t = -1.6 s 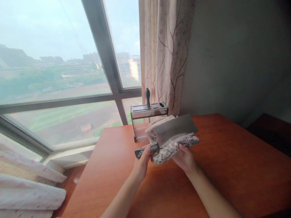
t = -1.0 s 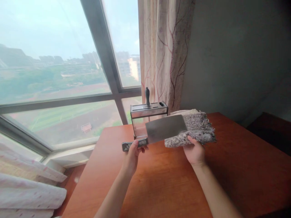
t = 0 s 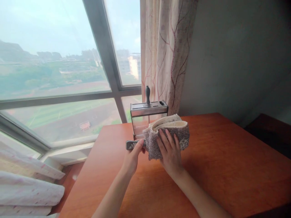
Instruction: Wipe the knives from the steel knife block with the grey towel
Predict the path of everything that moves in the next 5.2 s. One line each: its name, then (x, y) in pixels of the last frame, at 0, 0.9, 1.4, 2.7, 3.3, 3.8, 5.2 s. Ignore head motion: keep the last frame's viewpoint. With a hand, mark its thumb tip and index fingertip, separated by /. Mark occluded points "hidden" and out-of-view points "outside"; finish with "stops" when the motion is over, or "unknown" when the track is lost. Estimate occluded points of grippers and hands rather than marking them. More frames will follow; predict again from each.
steel cleaver with dark handle: (139, 144) (142, 145) (139, 143) (155, 128) (166, 132) (168, 134) (170, 133)
fluffy grey towel: (167, 135) (169, 133) (168, 133) (177, 136) (166, 145) (182, 137) (164, 146)
left hand: (142, 141)/(145, 147) (145, 142)/(151, 146) (141, 141)/(145, 145) (135, 139)/(142, 141) (158, 153)/(157, 153) (152, 149)/(155, 152) (173, 163)/(172, 154)
right hand: (161, 149)/(155, 136) (165, 143)/(160, 130) (163, 145)/(157, 134) (191, 131)/(181, 126) (172, 137)/(165, 135) (191, 128)/(187, 125) (174, 136)/(167, 133)

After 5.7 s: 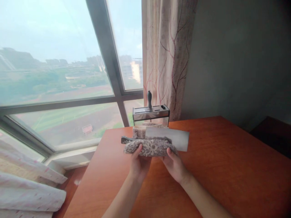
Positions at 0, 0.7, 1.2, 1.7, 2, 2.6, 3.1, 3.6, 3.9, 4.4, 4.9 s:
steel cleaver with dark handle: (157, 134) (150, 136) (144, 143) (143, 154) (146, 149) (146, 151) (147, 152) (154, 160) (151, 148) (151, 147) (153, 144)
fluffy grey towel: (149, 145) (137, 143) (126, 146) (118, 146) (120, 148) (123, 148) (124, 148) (135, 148) (132, 148) (134, 148) (135, 150)
left hand: (142, 145)/(142, 137) (133, 141)/(138, 135) (126, 141)/(127, 136) (116, 143)/(114, 137) (119, 146)/(120, 138) (124, 144)/(124, 142) (125, 143)/(126, 140) (135, 143)/(134, 140) (137, 144)/(138, 141) (139, 145)/(139, 142) (140, 149)/(137, 141)
right hand: (167, 148)/(164, 141) (165, 149)/(166, 160) (157, 158)/(156, 165) (159, 164)/(155, 168) (168, 155)/(167, 166) (166, 158)/(168, 170) (164, 165)/(165, 171) (162, 171)/(164, 178) (167, 158)/(167, 174) (167, 160)/(167, 173) (172, 153)/(171, 170)

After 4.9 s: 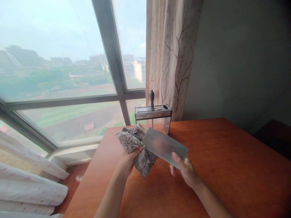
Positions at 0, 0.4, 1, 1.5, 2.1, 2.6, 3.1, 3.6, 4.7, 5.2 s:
steel cleaver with dark handle: (155, 143) (152, 148) (154, 144) (148, 148) (146, 151) (145, 156) (147, 155) (145, 151) (153, 146) (154, 146)
fluffy grey towel: (137, 149) (133, 146) (136, 148) (120, 144) (119, 145) (121, 145) (124, 146) (120, 146) (124, 143) (125, 143)
left hand: (142, 147)/(139, 139) (136, 142)/(137, 140) (143, 145)/(140, 140) (117, 140)/(118, 134) (121, 141)/(122, 135) (123, 141)/(123, 135) (125, 142)/(127, 137) (122, 141)/(122, 136) (129, 143)/(124, 138) (128, 144)/(126, 143)
right hand: (174, 153)/(172, 170) (165, 163)/(166, 176) (172, 154)/(173, 169) (169, 161)/(172, 171) (164, 163)/(166, 179) (161, 170)/(161, 174) (164, 170)/(165, 182) (166, 162)/(172, 175) (178, 148)/(179, 164) (179, 149)/(180, 165)

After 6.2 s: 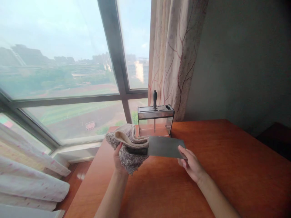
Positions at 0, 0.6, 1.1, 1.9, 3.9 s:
steel cleaver with dark handle: (157, 147) (155, 151) (155, 142) (153, 153) (153, 153)
fluffy grey towel: (128, 148) (128, 146) (128, 145) (134, 145) (135, 144)
right hand: (180, 147)/(181, 156) (177, 149)/(182, 158) (179, 148)/(179, 161) (167, 166)/(167, 171) (166, 166)/(167, 171)

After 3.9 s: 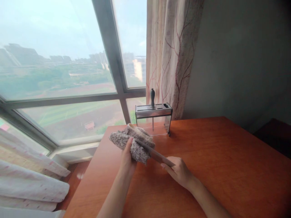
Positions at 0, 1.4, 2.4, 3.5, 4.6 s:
steel cleaver with dark handle: (151, 152) (152, 143) (149, 155) (149, 155) (145, 148)
fluffy grey towel: (133, 143) (124, 138) (126, 141) (127, 142) (116, 141)
left hand: (133, 139)/(133, 135) (110, 139)/(119, 130) (128, 138)/(128, 134) (130, 139)/(131, 136) (118, 138)/(118, 134)
right hand: (164, 164)/(165, 169) (169, 157)/(167, 168) (164, 167)/(161, 167) (162, 168)/(163, 172) (167, 159)/(165, 166)

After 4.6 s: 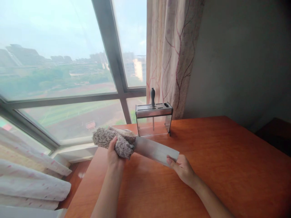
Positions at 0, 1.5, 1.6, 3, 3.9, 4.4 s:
steel cleaver with dark handle: (145, 148) (156, 146) (156, 147) (153, 144) (154, 154) (147, 151)
fluffy grey towel: (116, 141) (127, 144) (128, 144) (133, 143) (132, 141) (118, 141)
left hand: (118, 137)/(119, 133) (130, 145)/(124, 141) (132, 147)/(125, 142) (137, 140)/(138, 137) (130, 139)/(132, 133) (118, 137)/(119, 132)
right hand: (168, 159)/(165, 165) (177, 146)/(176, 148) (176, 146)/(176, 148) (166, 157)/(163, 161) (167, 164)/(160, 158) (166, 163)/(163, 166)

